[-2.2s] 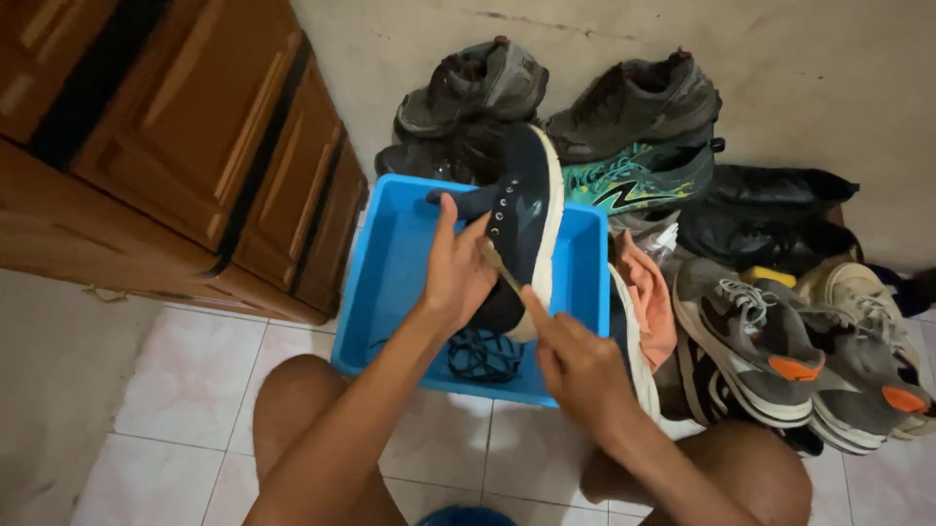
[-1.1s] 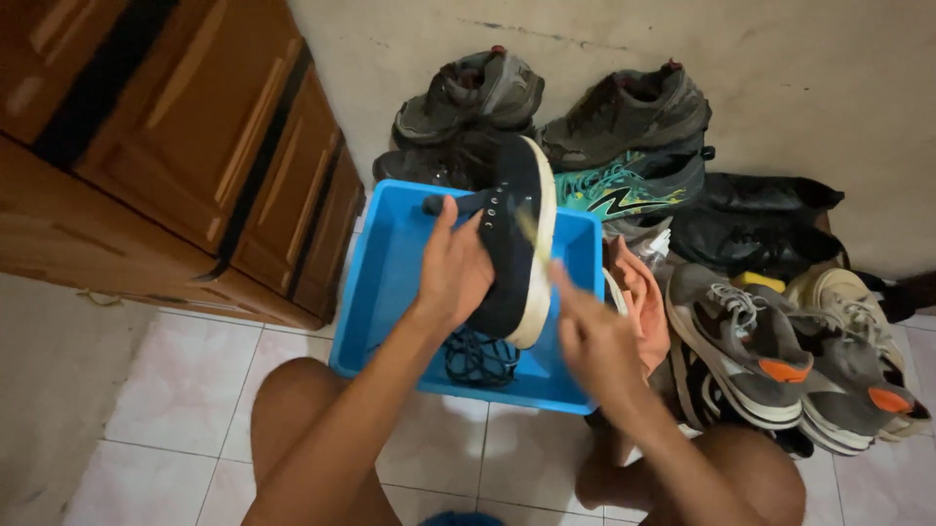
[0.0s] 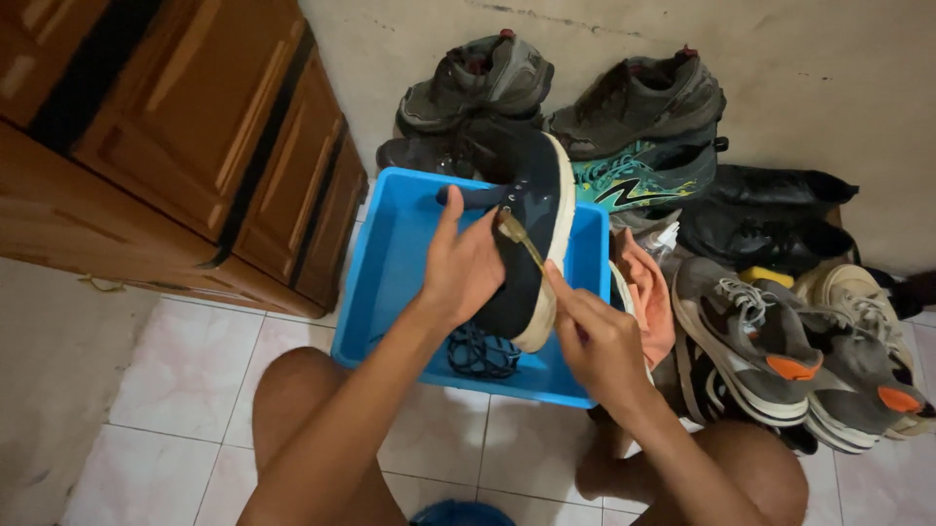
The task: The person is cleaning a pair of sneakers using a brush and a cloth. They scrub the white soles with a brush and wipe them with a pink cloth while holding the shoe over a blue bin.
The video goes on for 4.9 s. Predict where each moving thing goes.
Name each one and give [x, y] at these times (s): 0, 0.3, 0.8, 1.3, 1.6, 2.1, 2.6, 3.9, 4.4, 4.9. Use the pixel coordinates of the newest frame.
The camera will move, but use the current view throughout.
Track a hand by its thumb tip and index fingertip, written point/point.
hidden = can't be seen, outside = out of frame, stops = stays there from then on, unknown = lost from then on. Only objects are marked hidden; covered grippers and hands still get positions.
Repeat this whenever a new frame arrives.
navy sneaker with white sole: [535, 237] [502, 217] [497, 217] [485, 211] [484, 207] [478, 204] [478, 203] [512, 210] [477, 198] [474, 185]
yellowish toothbrush: [532, 253] [505, 281] [519, 268] [510, 280] [504, 288] [527, 268] [502, 298] [613, 220] [538, 282] [593, 251]
left hand: [446, 184]/[540, 188] [404, 169]/[501, 168] [392, 163]/[491, 157] [373, 162]/[474, 149] [369, 167]/[468, 148] [366, 169]/[463, 146] [364, 169]/[457, 144] [567, 289]/[513, 200] [546, 254]/[471, 183] [552, 243]/[459, 171]
right hand: [560, 303]/[541, 265] [543, 323]/[517, 298] [555, 312]/[530, 278] [552, 322]/[527, 290] [548, 328]/[521, 308] [565, 313]/[539, 291] [548, 333]/[519, 310] [621, 243]/[581, 263] [555, 305]/[542, 278] [605, 267]/[594, 252]

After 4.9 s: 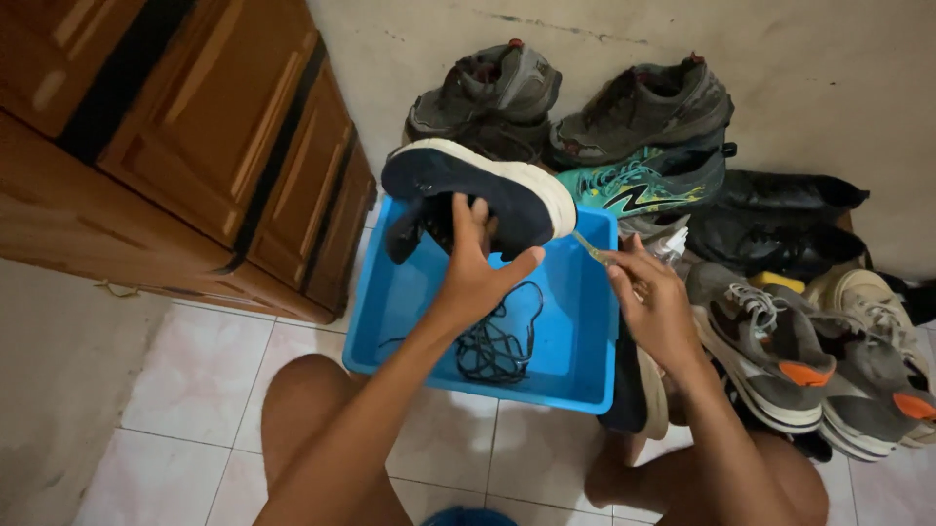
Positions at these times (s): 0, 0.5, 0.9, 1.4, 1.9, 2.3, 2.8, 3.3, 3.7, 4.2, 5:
navy sneaker with white sole: [477, 190] [477, 176] [493, 187] [524, 222] [528, 217] [531, 217] [577, 252] [586, 271] [593, 283] [589, 279] [591, 272]
yellowish toothbrush: [597, 254] [588, 291] [606, 280] [610, 266] [600, 280] [608, 262] [601, 285] [620, 276] [605, 294] [625, 257] [618, 265]
left hand: [555, 247]/[462, 177] [544, 234]/[463, 179] [546, 266]/[485, 195] [561, 302]/[521, 214] [560, 306]/[531, 222] [565, 310]/[542, 221] [564, 331]/[558, 249] [570, 332]/[565, 249] [569, 343]/[570, 266] [565, 345]/[571, 267] [563, 347]/[578, 281]
right hand: [609, 271]/[597, 256] [626, 297]/[626, 293] [648, 288]/[639, 279] [636, 251]/[654, 259] [616, 264]/[639, 272] [634, 250]/[658, 262] [619, 266]/[642, 273] [645, 256]/[662, 264] [621, 268]/[639, 278] [656, 239]/[672, 254] [645, 249]/[658, 262]

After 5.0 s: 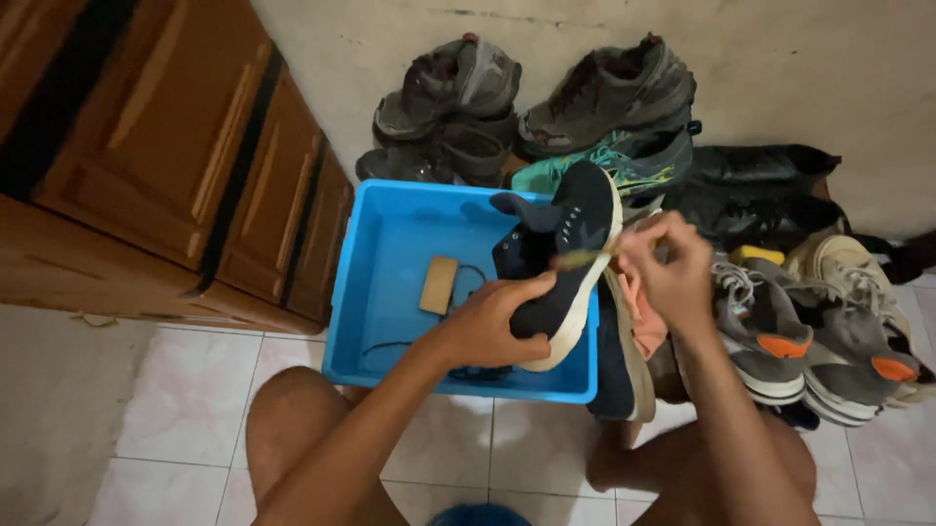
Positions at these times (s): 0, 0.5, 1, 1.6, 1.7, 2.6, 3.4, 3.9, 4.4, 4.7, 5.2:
navy sneaker with white sole: [566, 263] [571, 253] [567, 247] [561, 247] [559, 251] [544, 262] [526, 249] [527, 246] [516, 240] stops
yellowish toothbrush: [594, 254] [601, 248] [621, 215] [633, 214] [610, 239] [571, 282] [563, 306] [566, 307] [576, 297] [576, 292] [584, 279]
left hand: [543, 340]/[554, 273] [534, 339]/[557, 275] [536, 337]/[567, 271] [535, 327]/[555, 255] [536, 330]/[552, 259] [524, 279]/[532, 242] [530, 283]/[526, 234] [532, 286]/[521, 235] [538, 278]/[512, 224] [530, 267]/[503, 220] [529, 292]/[480, 208]
right hand: [619, 236]/[632, 248] [620, 233]/[630, 251] [651, 214]/[660, 230] [662, 209]/[671, 230] [630, 229]/[644, 242] [592, 260]/[610, 265] [568, 286]/[595, 289] [572, 288]/[596, 287] [603, 264]/[623, 265] [603, 264]/[622, 264] [616, 254]/[632, 253]

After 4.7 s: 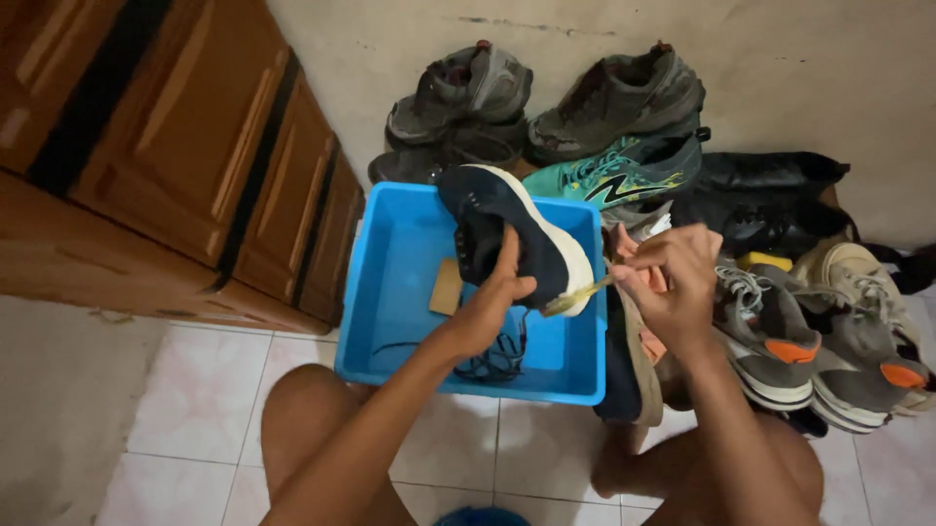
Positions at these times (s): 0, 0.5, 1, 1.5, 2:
navy sneaker with white sole: [515, 237] [518, 240] [549, 254] [563, 270] [536, 301]
yellowish toothbrush: [584, 292] [591, 279] [622, 237] [642, 273] [639, 260]
left hand: [539, 266]/[512, 220] [537, 291]/[489, 209] [528, 269]/[520, 217] [519, 253]/[528, 244] [544, 307]/[535, 275]
right hand: [611, 265]/[629, 265] [624, 255]/[639, 255] [664, 234]/[629, 236] [569, 291]/[610, 225] [593, 272]/[580, 258]

